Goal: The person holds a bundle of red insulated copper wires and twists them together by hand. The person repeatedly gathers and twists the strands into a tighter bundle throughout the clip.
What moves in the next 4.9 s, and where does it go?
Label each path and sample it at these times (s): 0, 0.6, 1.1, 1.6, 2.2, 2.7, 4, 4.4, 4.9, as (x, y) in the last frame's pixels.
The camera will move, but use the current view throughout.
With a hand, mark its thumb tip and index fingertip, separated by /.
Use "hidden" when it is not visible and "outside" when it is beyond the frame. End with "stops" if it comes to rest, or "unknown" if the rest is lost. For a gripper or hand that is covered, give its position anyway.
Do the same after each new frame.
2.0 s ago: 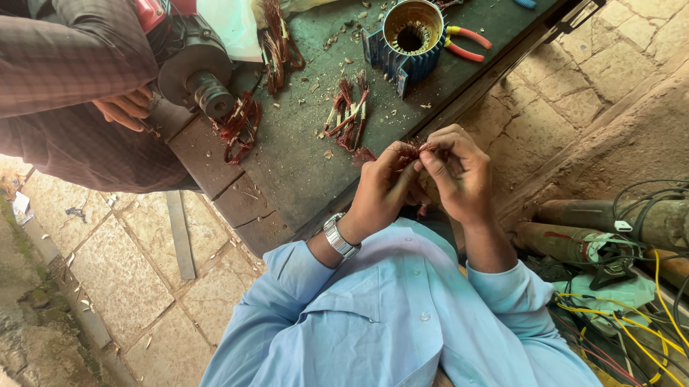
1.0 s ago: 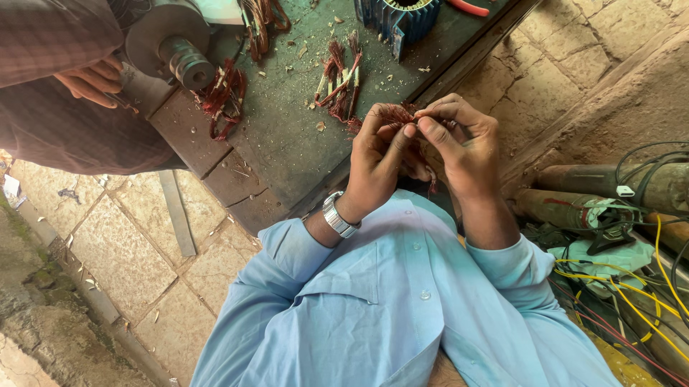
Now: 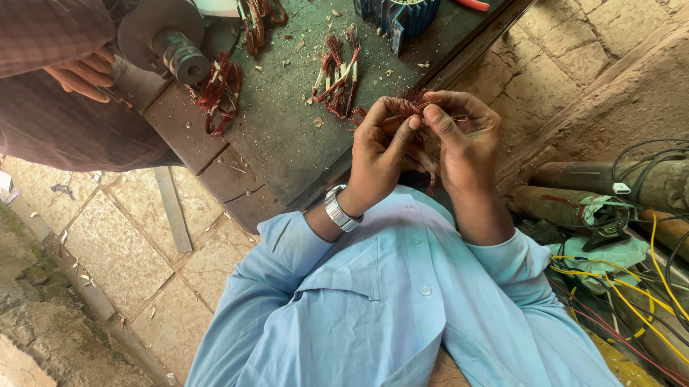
left hand: (413, 120)/(416, 113) (399, 111)/(409, 110) (401, 110)/(406, 108) (413, 116)/(415, 114) (405, 111)/(407, 108) (410, 115)/(410, 110) stops
right hand: (434, 110)/(434, 97) (434, 106)/(434, 105) (435, 107)/(438, 101) (428, 104)/(429, 97) (437, 105)/(441, 110) (429, 99)/(429, 95) (426, 107)/(429, 93) (430, 106)/(434, 97) (424, 106)/(431, 101)

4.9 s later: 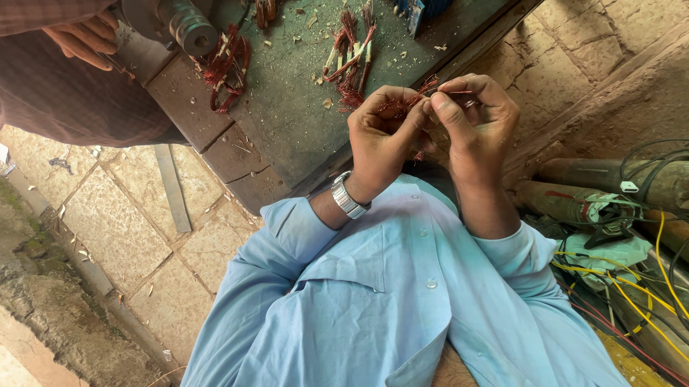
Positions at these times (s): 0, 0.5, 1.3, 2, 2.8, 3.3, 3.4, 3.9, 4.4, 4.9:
red copper wire bundle: (413, 103) (412, 105) (415, 105) (422, 104) (418, 99) (421, 103) (421, 103) (414, 106) (445, 117) (473, 115)
left hand: (423, 105)/(421, 101) (418, 101)/(420, 95) (420, 107)/(420, 104) (413, 102)/(414, 95) (414, 100)/(416, 96) (416, 104)/(423, 97) (415, 103)/(421, 97) (418, 108)/(420, 103) (433, 108)/(437, 105) (463, 104)/(466, 98)
right hand: (440, 96)/(447, 91) (443, 95)/(446, 89) (432, 101)/(428, 98) (442, 92)/(439, 91) (439, 97)/(446, 81) (439, 94)/(439, 86) (438, 93)/(437, 87) (434, 96)/(433, 94) (457, 98)/(458, 95) (490, 99)/(489, 97)

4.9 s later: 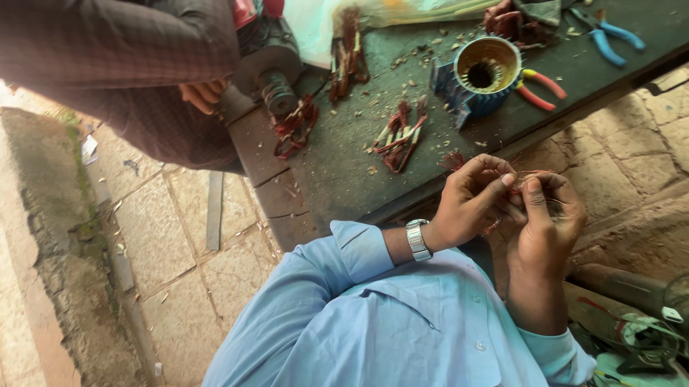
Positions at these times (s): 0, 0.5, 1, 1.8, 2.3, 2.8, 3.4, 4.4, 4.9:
red copper wire bundle: (514, 191) (535, 176) (524, 172) (499, 182) (493, 183) (487, 188) (494, 187) (499, 190) (493, 187)
left hand: (506, 180)/(509, 176) (528, 171)/(530, 167) (516, 156)/(518, 154) (493, 167)/(480, 159) (487, 173)/(474, 166) (489, 176)/(478, 167) (495, 183)/(493, 172) (490, 179)/(493, 166) (487, 175)/(491, 171)
right hand: (531, 181)/(530, 179) (564, 179)/(562, 177) (545, 172)/(551, 171) (525, 181)/(525, 181) (509, 188)/(515, 170) (499, 184)/(512, 194) (506, 176)/(504, 180) (538, 173)/(535, 179) (502, 188)/(512, 170)

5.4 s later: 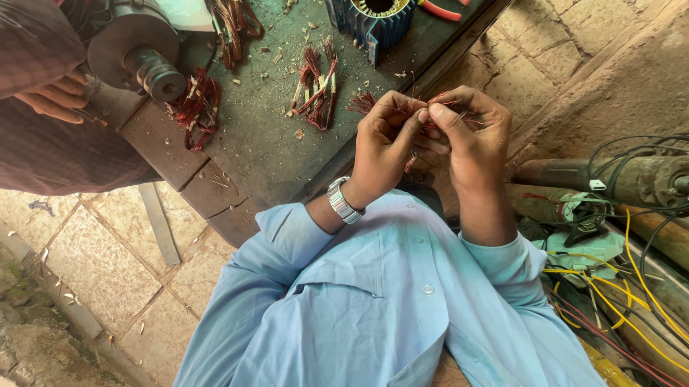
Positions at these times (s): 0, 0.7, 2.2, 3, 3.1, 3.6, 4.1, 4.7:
right hand: (439, 108)/(438, 106) (442, 104)/(444, 86) (458, 98)/(456, 96) (439, 100)/(441, 90) (443, 99)/(443, 92) (450, 98)/(452, 92) (440, 101)/(441, 96) (455, 95)/(454, 100)

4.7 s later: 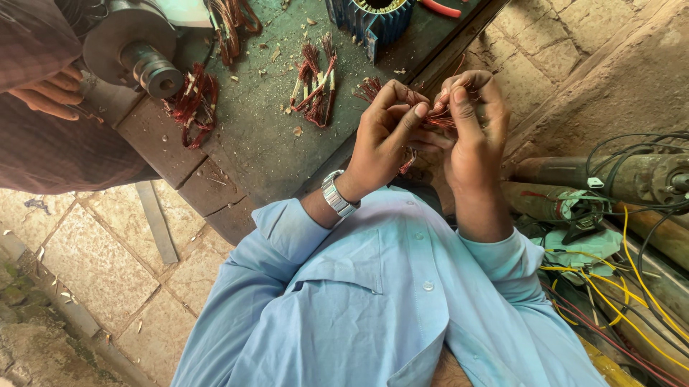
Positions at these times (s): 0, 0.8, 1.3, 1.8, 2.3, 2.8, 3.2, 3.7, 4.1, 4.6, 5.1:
left hand: (421, 107)/(422, 103) (424, 113)/(423, 118) (426, 111)/(429, 109) (425, 111)/(425, 115) (423, 110)/(433, 107) (423, 107)/(426, 105) (421, 106)/(423, 106) (420, 108)/(424, 108) (420, 109)/(424, 108) (425, 111)/(425, 113) (420, 107)/(423, 107)
right hand: (455, 90)/(454, 96) (436, 109)/(435, 103) (448, 105)/(446, 101) (438, 113)/(441, 95) (446, 102)/(444, 97) (442, 103)/(446, 90) (445, 99)/(449, 93) (462, 89)/(452, 99) (442, 102)/(448, 98) (436, 98)/(439, 96) (454, 96)/(460, 89)

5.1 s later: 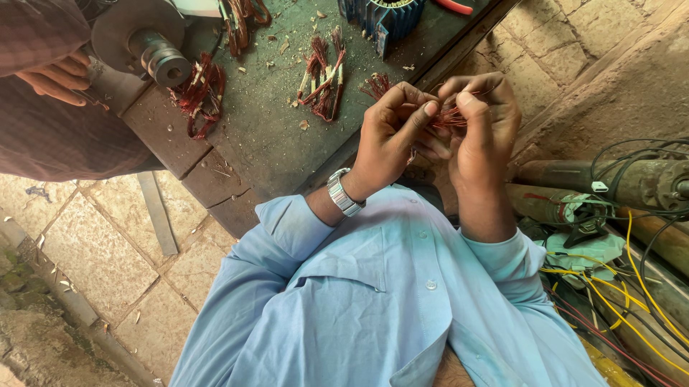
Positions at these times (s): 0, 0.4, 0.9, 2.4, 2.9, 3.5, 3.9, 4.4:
red copper wire bundle: (442, 116) (438, 118) (440, 117) (441, 121) (448, 114) (440, 109) (482, 95) (419, 51)
left hand: (430, 107)/(433, 106) (434, 115)/(438, 121) (426, 109)/(428, 99) (432, 110)/(434, 105) (433, 109)/(434, 106) (430, 133)/(439, 100) (308, 230)/(305, 224) (332, 258)/(325, 257)
right hand: (465, 96)/(470, 89) (439, 105)/(439, 102) (466, 89)/(464, 97) (451, 99)/(450, 95) (441, 110)/(458, 97) (483, 82)/(478, 94) (555, 68)/(544, 78) (473, 6)/(465, 20)

